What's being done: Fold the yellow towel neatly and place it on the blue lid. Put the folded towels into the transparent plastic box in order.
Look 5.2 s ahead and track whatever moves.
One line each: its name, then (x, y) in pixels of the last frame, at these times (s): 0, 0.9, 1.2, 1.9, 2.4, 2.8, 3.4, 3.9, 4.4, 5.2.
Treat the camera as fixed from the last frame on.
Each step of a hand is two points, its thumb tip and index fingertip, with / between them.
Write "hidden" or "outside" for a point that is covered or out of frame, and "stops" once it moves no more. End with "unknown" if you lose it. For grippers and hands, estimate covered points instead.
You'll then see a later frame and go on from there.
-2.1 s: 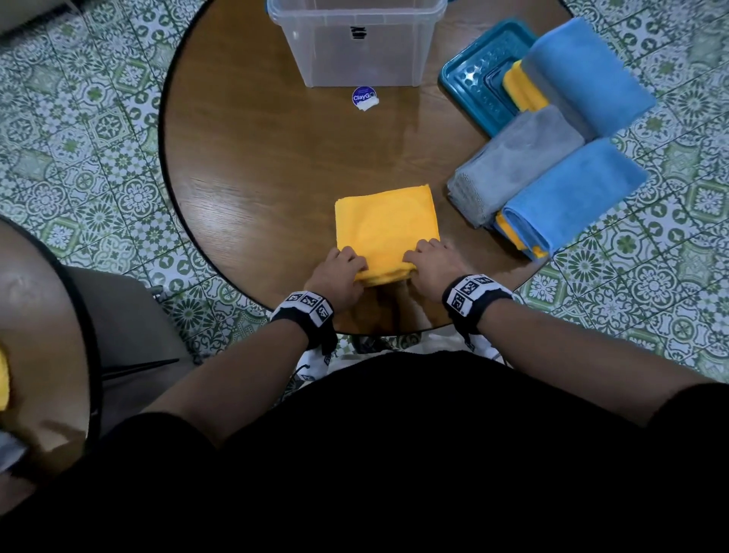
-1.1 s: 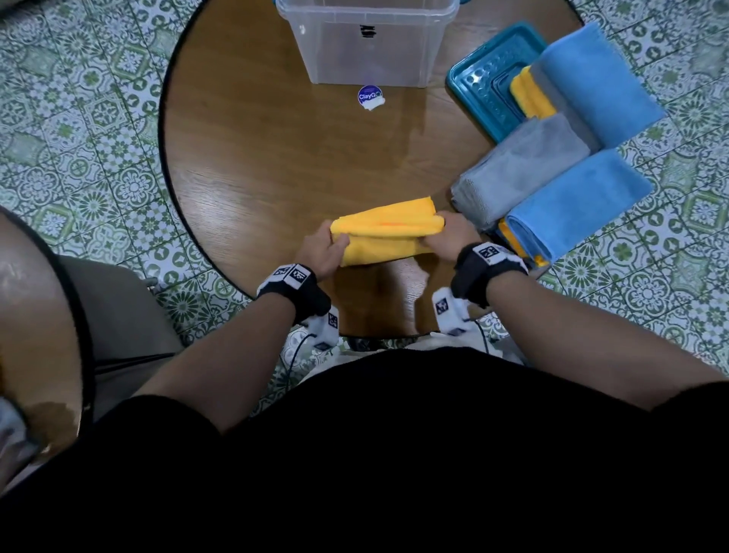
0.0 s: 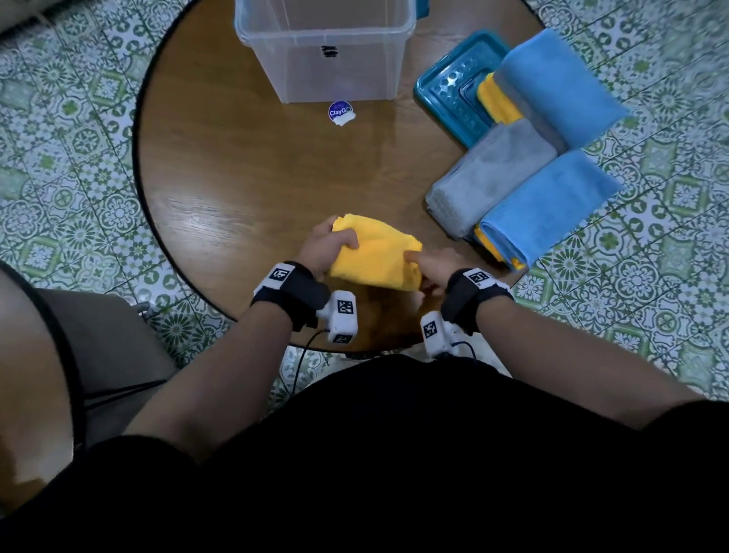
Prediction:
folded yellow towel: (376, 253) (497, 165) (493, 164) stops
transparent plastic box: (329, 43) (329, 43) (329, 43) outside (336, 20) (339, 86) (344, 134) (329, 138) stops
blue-topped stack of folded towels: (548, 208) (548, 208) (548, 208) (548, 208) (548, 208) (548, 208) (548, 208) (543, 210) (549, 209) (605, 230)
left hand: (360, 241)/(359, 226) (482, 173)/(459, 166) (457, 160)/(449, 162) (381, 49)/(359, 17) (393, 73)/(381, 62) (404, 122)/(397, 112) (414, 182)/(402, 156) (480, 243)/(459, 279) (543, 209)/(517, 221) (581, 235)/(578, 233)
right hand: (405, 250)/(413, 267) (531, 133)/(550, 126) (533, 134)/(551, 126) (478, 181)/(502, 149) (476, 187)/(496, 142) (478, 189)/(496, 146) (507, 171)/(521, 150) (592, 185)/(613, 183) (566, 189)/(558, 185) (633, 222)/(611, 213)

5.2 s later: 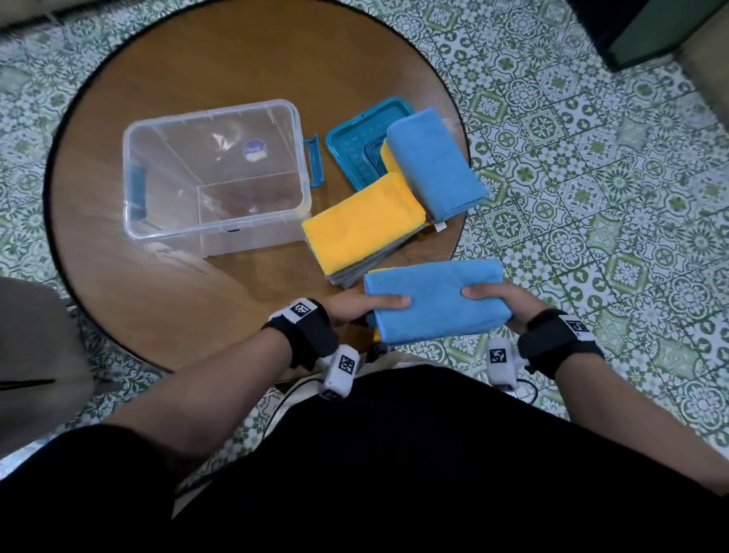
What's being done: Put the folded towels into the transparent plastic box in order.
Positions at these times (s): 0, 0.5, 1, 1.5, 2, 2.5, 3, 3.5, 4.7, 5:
transparent plastic box: (219, 177) (219, 177) (219, 177) (219, 177) (219, 177) (203, 176) (183, 192) (137, 232) stops
blue-topped stack of folded towels: (436, 300) (354, 212) (231, 118) (238, 132) (247, 157) (239, 177) (263, 198) (248, 193) (257, 196) (237, 196)
left hand: (408, 301)/(414, 299) (296, 186)/(310, 192) (197, 77)/(218, 99) (188, 74)/(224, 105) (218, 117)/(245, 133) (212, 141)/(228, 149) (248, 171)/(260, 179) (251, 179)/(259, 187) (247, 189)/(262, 193) (221, 182)/(235, 182)
right hand: (461, 296)/(452, 284) (381, 224)/(382, 200) (219, 133)/(286, 157) (228, 168)/(274, 162) (233, 190)/(271, 194) (259, 178)/(276, 145) (272, 191)/(268, 158) (214, 202)/(220, 191) (234, 230)/(248, 243) (231, 219)/(245, 205)

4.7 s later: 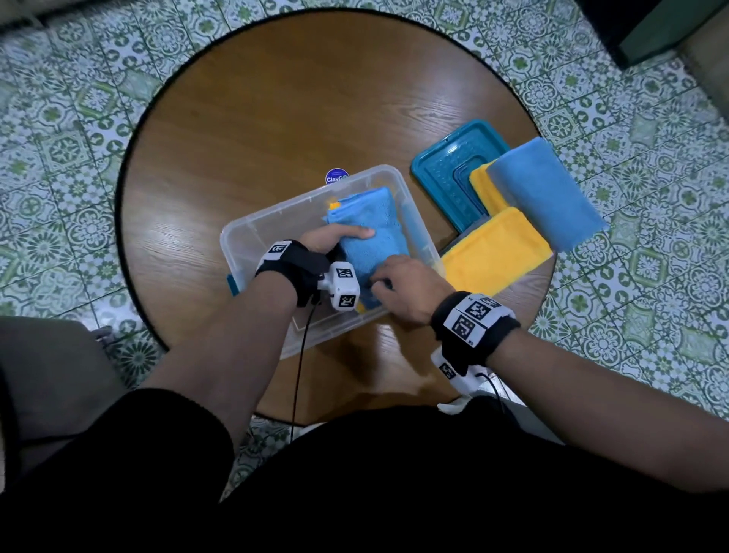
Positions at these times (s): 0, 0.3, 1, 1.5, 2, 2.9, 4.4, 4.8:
folded yellow towel: (493, 253) (493, 253) (493, 253) (493, 253) (493, 253) (493, 253) (506, 258) (511, 267)
blue-topped stack of folded towels: (368, 237) (357, 246) (337, 285) (310, 259) (310, 282) (330, 325) hidden (327, 318)
left hand: (377, 237)/(381, 237) (366, 236)/(364, 230) (339, 267)/(336, 240) (309, 240)/(308, 214) (275, 279)/(281, 254) (314, 308)/(305, 314) (505, 255)/(469, 236) (523, 295)/(476, 251)
right hand: (374, 283)/(375, 292) (369, 272)/(382, 256) (367, 250)/(389, 189) (337, 302)/(339, 222) (357, 281)/(350, 273) (373, 332)/(343, 297) (510, 261)/(506, 281) (509, 284)/(508, 285)

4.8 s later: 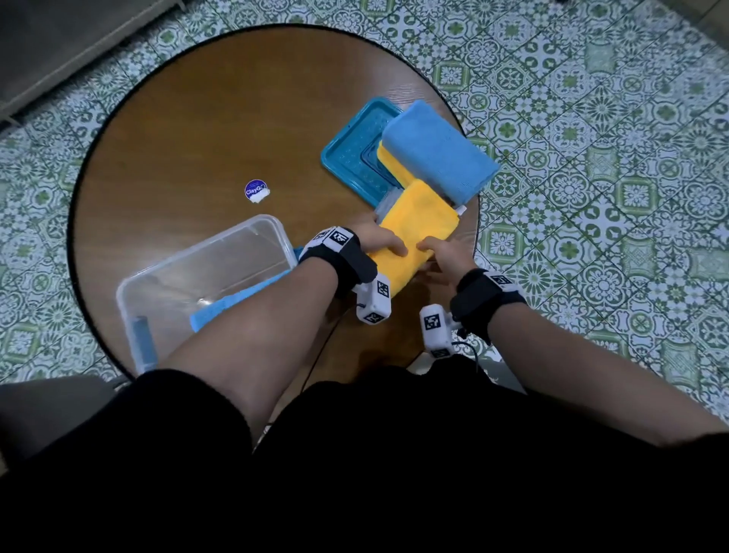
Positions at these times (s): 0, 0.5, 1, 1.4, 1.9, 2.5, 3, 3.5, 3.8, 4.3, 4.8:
folded yellow towel: (412, 230) (404, 252) (385, 254) (407, 255) (427, 269) (464, 268) (323, 232) (164, 252) (182, 277) (209, 278) (223, 286)
gray towel: (388, 203) (405, 200) (412, 196) (413, 194) (407, 217) (413, 232) (409, 228) stops
left hand: (418, 253)/(386, 223) (421, 260)/(396, 220) (402, 255)/(397, 230) (425, 241)/(420, 240) (400, 223)/(389, 218) (396, 208)/(390, 210) (313, 213)/(317, 191) (143, 261)/(139, 235) (183, 299)/(153, 274) (182, 293)/(168, 282) (208, 297)/(203, 300)
right hand: (417, 247)/(421, 248) (407, 271)/(411, 252) (383, 257)/(392, 231) (404, 257)/(415, 234) (428, 268)/(427, 262) (466, 266)/(481, 270) (324, 225)/(331, 172) (220, 249)/(207, 210) (222, 262)/(208, 234) (265, 263)/(238, 240) (264, 279)/(242, 249)

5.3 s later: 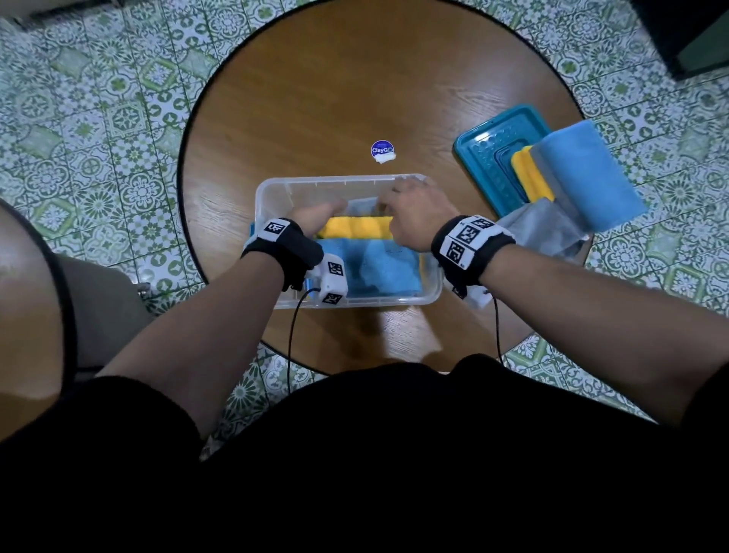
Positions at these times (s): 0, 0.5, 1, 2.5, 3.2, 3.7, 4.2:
folded yellow towel: (358, 228) (358, 228) (378, 233) stops
gray towel: (542, 230) (542, 230) (547, 249) (528, 193) (422, 164) (388, 160) (398, 196)
left hand: (354, 199)/(331, 216) (352, 202)/(318, 218) (546, 237)/(527, 226) (515, 164)/(493, 175) (288, 132)/(281, 133) (313, 99)/(294, 113) (392, 167)/(402, 148)
right hand: (397, 220)/(383, 210) (405, 221)/(388, 216) (591, 261)/(604, 266) (585, 142)/(588, 158) (546, 145)/(574, 124) (483, 104)/(481, 116) (422, 135)/(402, 156)

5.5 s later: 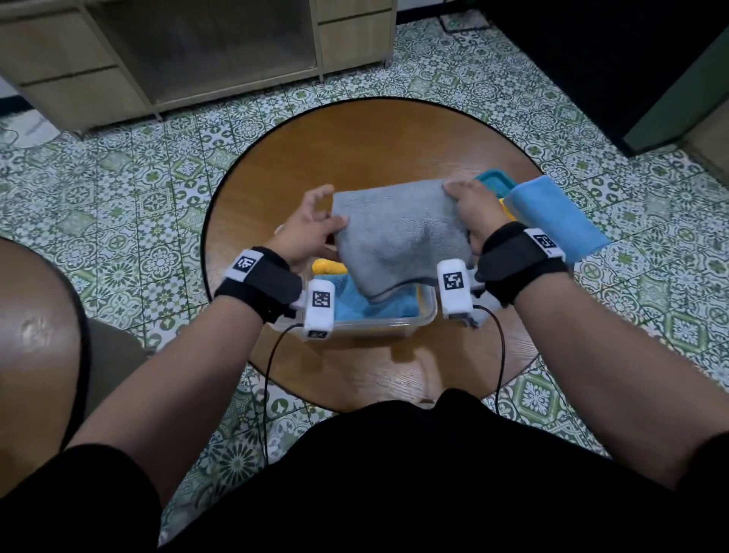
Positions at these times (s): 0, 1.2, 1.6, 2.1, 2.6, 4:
gray towel: (401, 234) (396, 234) (384, 241) (331, 214) (371, 252) (373, 300)
left hand: (345, 219)/(334, 193) (330, 229)/(335, 229) (347, 230)/(338, 224) (338, 197)/(321, 172) (355, 263)/(347, 210) (359, 305)/(351, 306)
right hand: (440, 182)/(440, 184) (439, 220)/(445, 218) (438, 235)/(432, 233) (309, 266)/(338, 196) (385, 253)/(381, 249) (397, 295)/(390, 293)

